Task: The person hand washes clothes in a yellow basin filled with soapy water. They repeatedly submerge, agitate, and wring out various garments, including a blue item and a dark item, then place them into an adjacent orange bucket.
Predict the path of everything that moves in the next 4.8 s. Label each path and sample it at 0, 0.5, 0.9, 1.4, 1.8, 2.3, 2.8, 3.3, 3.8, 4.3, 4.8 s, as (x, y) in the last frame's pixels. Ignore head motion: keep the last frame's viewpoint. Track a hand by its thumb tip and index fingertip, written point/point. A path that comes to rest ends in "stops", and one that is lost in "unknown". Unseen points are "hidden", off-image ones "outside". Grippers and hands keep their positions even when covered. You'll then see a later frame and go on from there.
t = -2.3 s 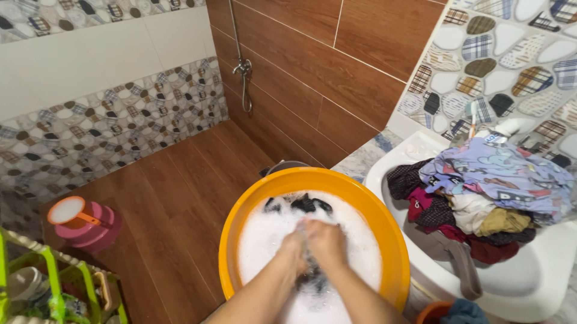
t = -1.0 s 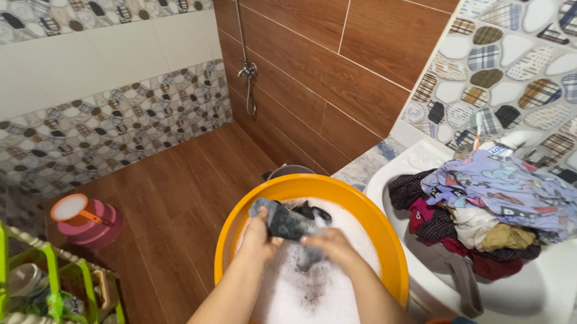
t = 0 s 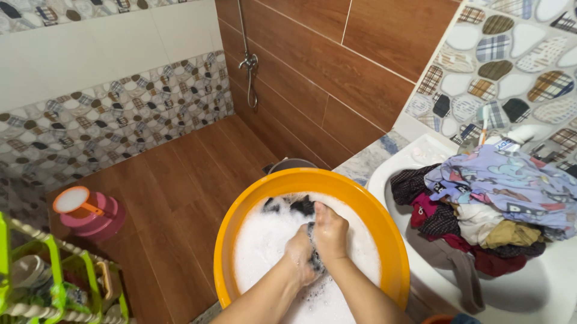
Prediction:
dark green and blue-grey sock: (314, 250) (309, 237) (309, 230) (306, 244) (312, 239) (314, 245) (327, 240) (314, 251) (305, 247) (313, 252) (315, 249)
left hand: (307, 227)/(319, 231) (293, 236)/(286, 229) (290, 226)/(295, 221) (310, 222)/(328, 226) (312, 216)/(326, 226) (301, 256)/(287, 248) (309, 233)/(319, 235) (316, 227)/(331, 232) (315, 222)/(333, 231) (307, 246)/(295, 242) (312, 225)/(332, 236)
right hand: (315, 208)/(313, 209) (338, 225)/(342, 214) (343, 221)/(343, 217) (295, 224)/(305, 231) (303, 227)/(305, 231) (327, 236)/(340, 218) (346, 219)/(356, 206) (310, 225)/(313, 234) (305, 232)/(305, 235) (324, 253)/(328, 226) (319, 223)/(317, 218)

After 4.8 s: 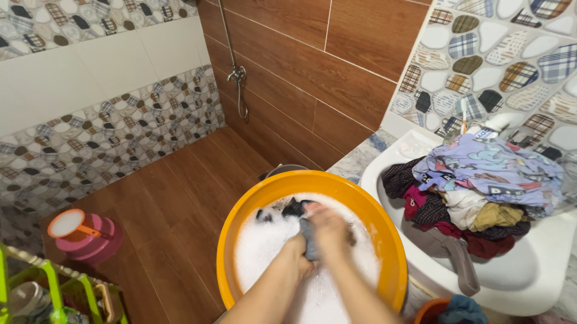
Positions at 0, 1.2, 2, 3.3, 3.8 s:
dark green and blue-grey sock: (309, 240) (312, 244) (312, 229) (313, 250) (305, 259)
left hand: (305, 220)/(324, 228) (293, 213)/(301, 229) (308, 216)/(310, 217) (312, 220)/(323, 225) (302, 259)/(286, 251)
right hand: (311, 215)/(309, 211) (334, 210)/(335, 216) (328, 229)/(320, 205) (317, 212)/(315, 219) (318, 247)/(342, 238)

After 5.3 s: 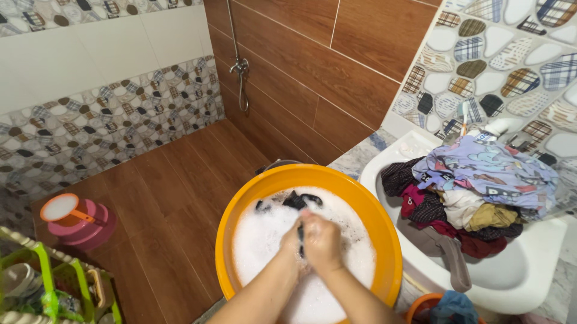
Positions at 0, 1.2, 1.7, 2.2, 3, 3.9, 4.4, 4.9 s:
dark green and blue-grey sock: (301, 241) (279, 249) (297, 242) (305, 242) (306, 237) (298, 234) (309, 239) (309, 242)
left hand: (305, 214)/(315, 222) (295, 222)/(307, 226) (302, 217)/(313, 224) (303, 230)/(298, 231) (298, 217)/(316, 228) (294, 218)/(298, 220) (290, 229)/(293, 222) (294, 241)/(291, 234)
right hand: (310, 219)/(307, 222) (279, 231)/(289, 239) (299, 218)/(299, 222) (309, 225)/(331, 227) (310, 210)/(312, 204) (302, 233)/(305, 225) (326, 226)/(319, 226) (321, 232)/(314, 233)

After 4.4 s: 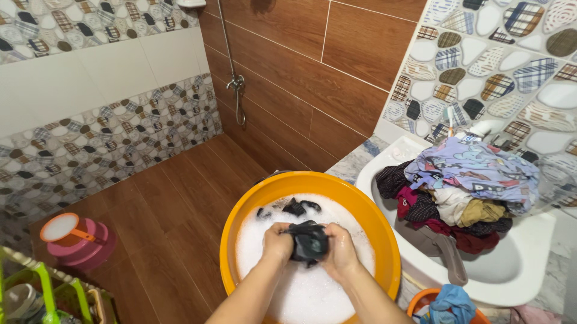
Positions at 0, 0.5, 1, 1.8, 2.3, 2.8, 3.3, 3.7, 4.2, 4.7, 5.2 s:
dark green and blue-grey sock: (307, 242) (307, 245) (313, 243) (312, 227) (322, 199) (299, 230) (299, 242) (307, 258) (304, 242) (294, 237) (302, 231)
left hand: (289, 234)/(292, 227) (293, 244)/(290, 238) (311, 241)/(310, 241) (305, 221)/(313, 226) (272, 213)/(276, 213) (300, 214)/(312, 224) (303, 214)/(313, 223) (305, 223)/(315, 228) (292, 225)/(294, 236) (302, 217)/(314, 224) (304, 218)/(316, 224)
right hand: (323, 229)/(316, 229) (318, 235)/(312, 237) (326, 241)/(320, 234) (325, 216)/(317, 222) (378, 178)/(363, 179) (303, 210)/(302, 214) (296, 228)/(305, 235) (299, 226)/(306, 232) (326, 249)/(326, 242) (281, 231)/(285, 235) (290, 216)/(304, 227)

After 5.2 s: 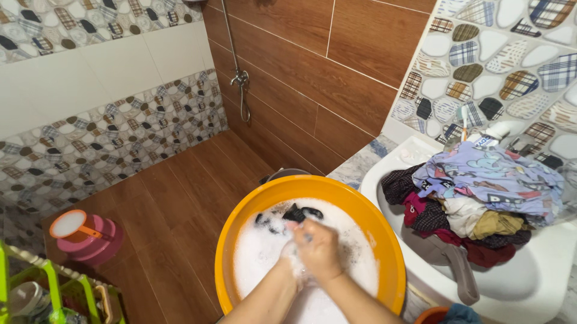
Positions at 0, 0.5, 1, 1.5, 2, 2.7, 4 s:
dark green and blue-grey sock: (305, 243) (310, 252) (312, 245) (311, 242) (310, 264) (306, 260) (318, 275)
left hand: (307, 227)/(320, 235) (305, 227)/(315, 233) (310, 241)/(308, 246) (281, 234)/(287, 239) (312, 239)/(321, 242) (300, 225)/(317, 241) (317, 244)/(326, 244)
right hand: (291, 228)/(306, 241) (315, 224)/(319, 232) (324, 257)/(320, 235) (352, 224)/(344, 222) (300, 221)/(310, 236) (291, 245)/(305, 250) (318, 228)/(317, 229)

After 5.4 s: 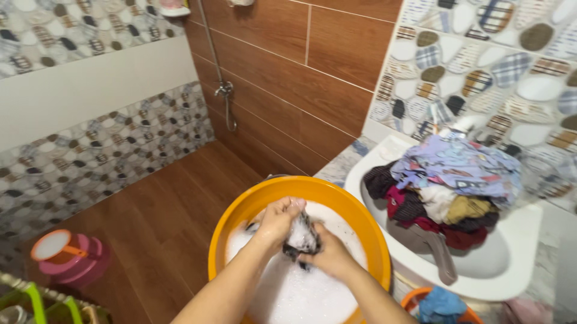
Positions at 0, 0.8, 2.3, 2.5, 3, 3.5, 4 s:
black sock: (302, 237) (302, 239) (292, 243) (283, 246) (286, 226) (299, 248) (292, 258)
left hand: (300, 203)/(302, 207) (294, 229)/(289, 227) (280, 215)/(291, 226) (289, 245)/(275, 246) (262, 221)/(262, 214) (298, 224)/(309, 233) (270, 252)/(264, 242)
right hand: (301, 258)/(305, 227) (324, 211)/(326, 223) (293, 210)/(305, 219) (289, 240)/(292, 227) (319, 213)/(318, 212) (288, 211)/(293, 220) (291, 238)/(295, 219)

